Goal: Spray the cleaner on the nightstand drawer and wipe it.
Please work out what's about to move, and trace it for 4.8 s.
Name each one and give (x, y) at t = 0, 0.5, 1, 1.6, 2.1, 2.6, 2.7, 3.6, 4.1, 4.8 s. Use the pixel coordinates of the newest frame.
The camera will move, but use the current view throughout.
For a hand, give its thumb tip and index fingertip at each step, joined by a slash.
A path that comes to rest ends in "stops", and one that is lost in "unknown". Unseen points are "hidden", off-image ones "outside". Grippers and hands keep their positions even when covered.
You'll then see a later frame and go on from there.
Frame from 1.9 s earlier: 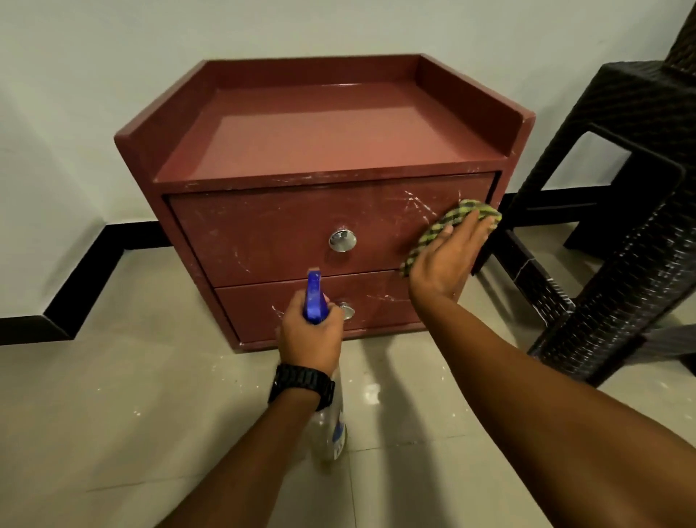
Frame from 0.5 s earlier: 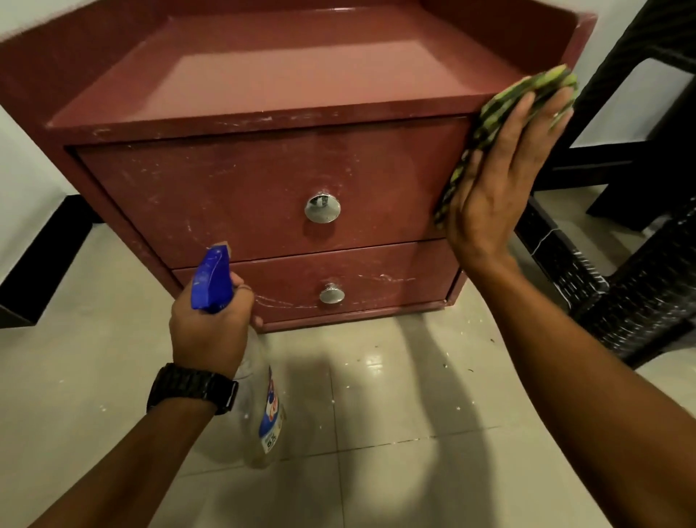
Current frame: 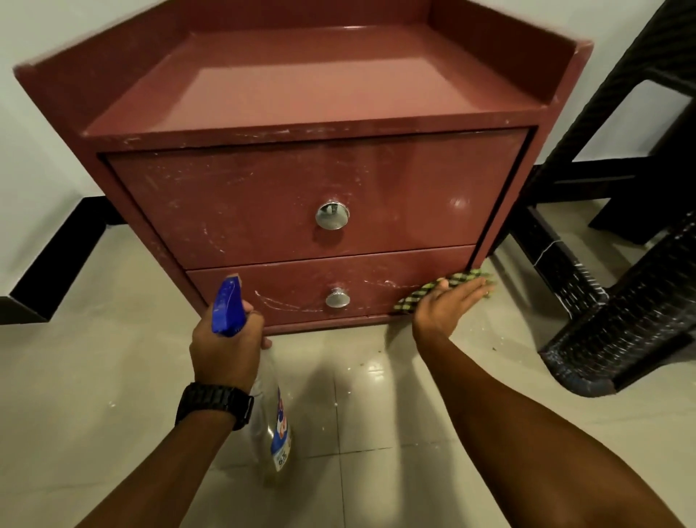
clear spray bottle with blue trigger: (257, 381) (239, 385) (227, 387) (213, 389) (205, 389) (155, 404) (157, 405) (165, 407) (157, 410) (157, 411)
green checkered cloth: (437, 288) (361, 277) (385, 160) (254, 166) (331, 149) (100, 157) (132, 204) (259, 316) (219, 270) (248, 335)
left hand: (255, 316)/(250, 309) (241, 313)/(234, 305) (229, 317)/(223, 311) (216, 320)/(206, 310) (206, 322)/(197, 316) (161, 335)/(152, 331) (167, 335)/(154, 330) (170, 335)/(156, 328) (161, 339)/(149, 336) (162, 339)/(155, 331)
right hand: (447, 280)/(484, 279) (384, 272)/(371, 267) (354, 196)/(382, 151) (239, 186)/(198, 150) (342, 170)/(336, 113) (147, 195)/(86, 165) (176, 236)/(121, 215) (286, 336)/(260, 321) (246, 298)/(208, 277) (277, 352)/(245, 338)

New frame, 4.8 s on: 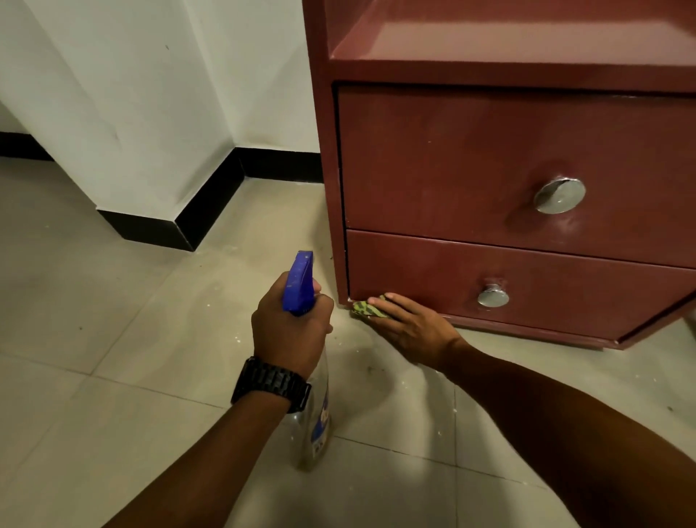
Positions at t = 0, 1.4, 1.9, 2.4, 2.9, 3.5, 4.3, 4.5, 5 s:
clear spray bottle with blue trigger: (308, 364) (360, 361) (398, 355) (406, 360) (421, 367) (388, 365) (293, 360) (306, 352) (326, 358)
green checkered cloth: (370, 310) (632, 299) (522, 321) (591, 326) outside outside (359, 246) (388, 285) (439, 317)
left hand: (322, 293)/(317, 283) (373, 300)/(379, 286) (412, 287)/(415, 277) (423, 292)/(424, 282) (434, 292)/(441, 284) (404, 286)/(405, 276) (306, 281)/(303, 277) (318, 278)/(311, 269) (337, 292)/(337, 283)
right hand: (396, 335)/(367, 312) (604, 322)/(644, 289) (549, 315)/(559, 329) (634, 330)/(617, 319) outside (645, 160)/outside (352, 276)/(331, 249) (357, 318)/(333, 296) (441, 337)/(428, 322)

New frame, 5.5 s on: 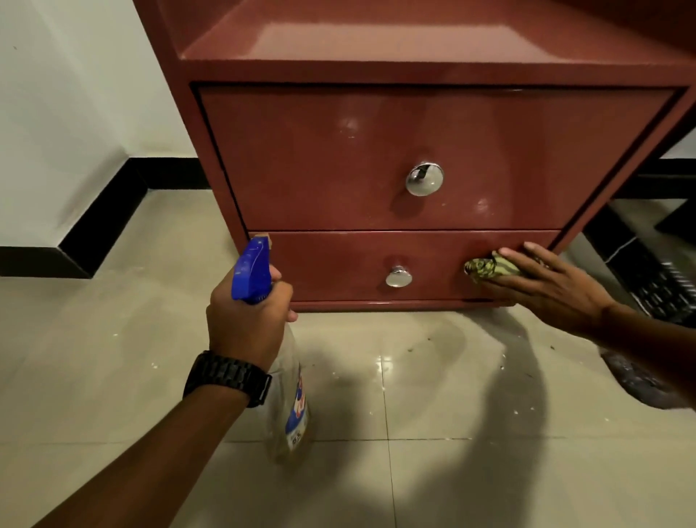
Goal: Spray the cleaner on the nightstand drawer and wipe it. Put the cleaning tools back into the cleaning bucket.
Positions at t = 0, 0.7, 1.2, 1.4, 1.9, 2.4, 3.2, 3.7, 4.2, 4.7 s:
clear spray bottle with blue trigger: (276, 351) (229, 356) (235, 360) (251, 344) (272, 336) (275, 343) (272, 300) (252, 276) hidden hidden
green checkered cloth: (492, 267) (252, 259) (331, 304) (411, 304) (541, 219) (525, 220) (584, 147) (572, 209) outside hidden
left hand: (282, 284)/(278, 273) (233, 284)/(228, 274) (241, 293)/(238, 287) (254, 285)/(254, 278) (277, 269)/(272, 257) (278, 277)/(275, 268) (277, 224)/(274, 201) (250, 203)/(248, 185) outside unknown
right hand: (528, 286)/(489, 267) (283, 299)/(249, 268) (359, 323)/(326, 312) (445, 316)/(412, 306) (527, 249)/(537, 193) (500, 244)/(544, 198) (563, 172)/(627, 99) (604, 211)/(608, 197) outside unknown

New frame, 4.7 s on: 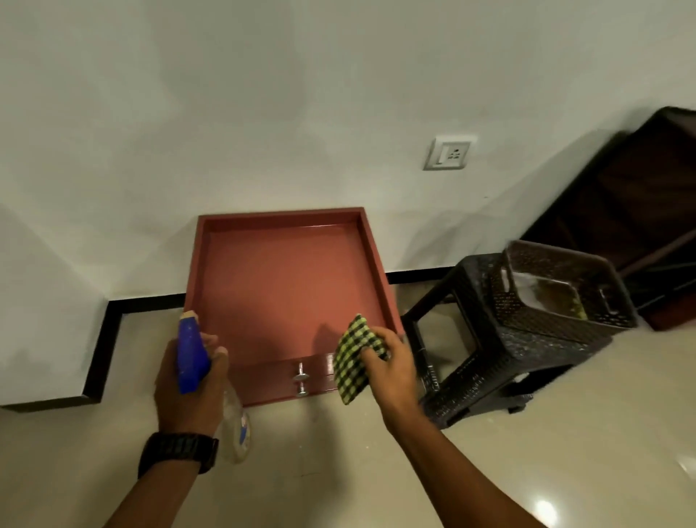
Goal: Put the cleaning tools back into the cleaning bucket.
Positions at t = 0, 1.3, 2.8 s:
clear spray bottle with blue trigger: (221, 394) (618, 226) (577, 247)
green checkered cloth: (356, 356) (646, 264) (563, 302)
left hand: (222, 350)/(211, 337) (636, 191)/(635, 181) (601, 233)/(583, 209)
right hand: (366, 351)/(365, 331) (665, 254)/(659, 245) (576, 303)/(577, 291)

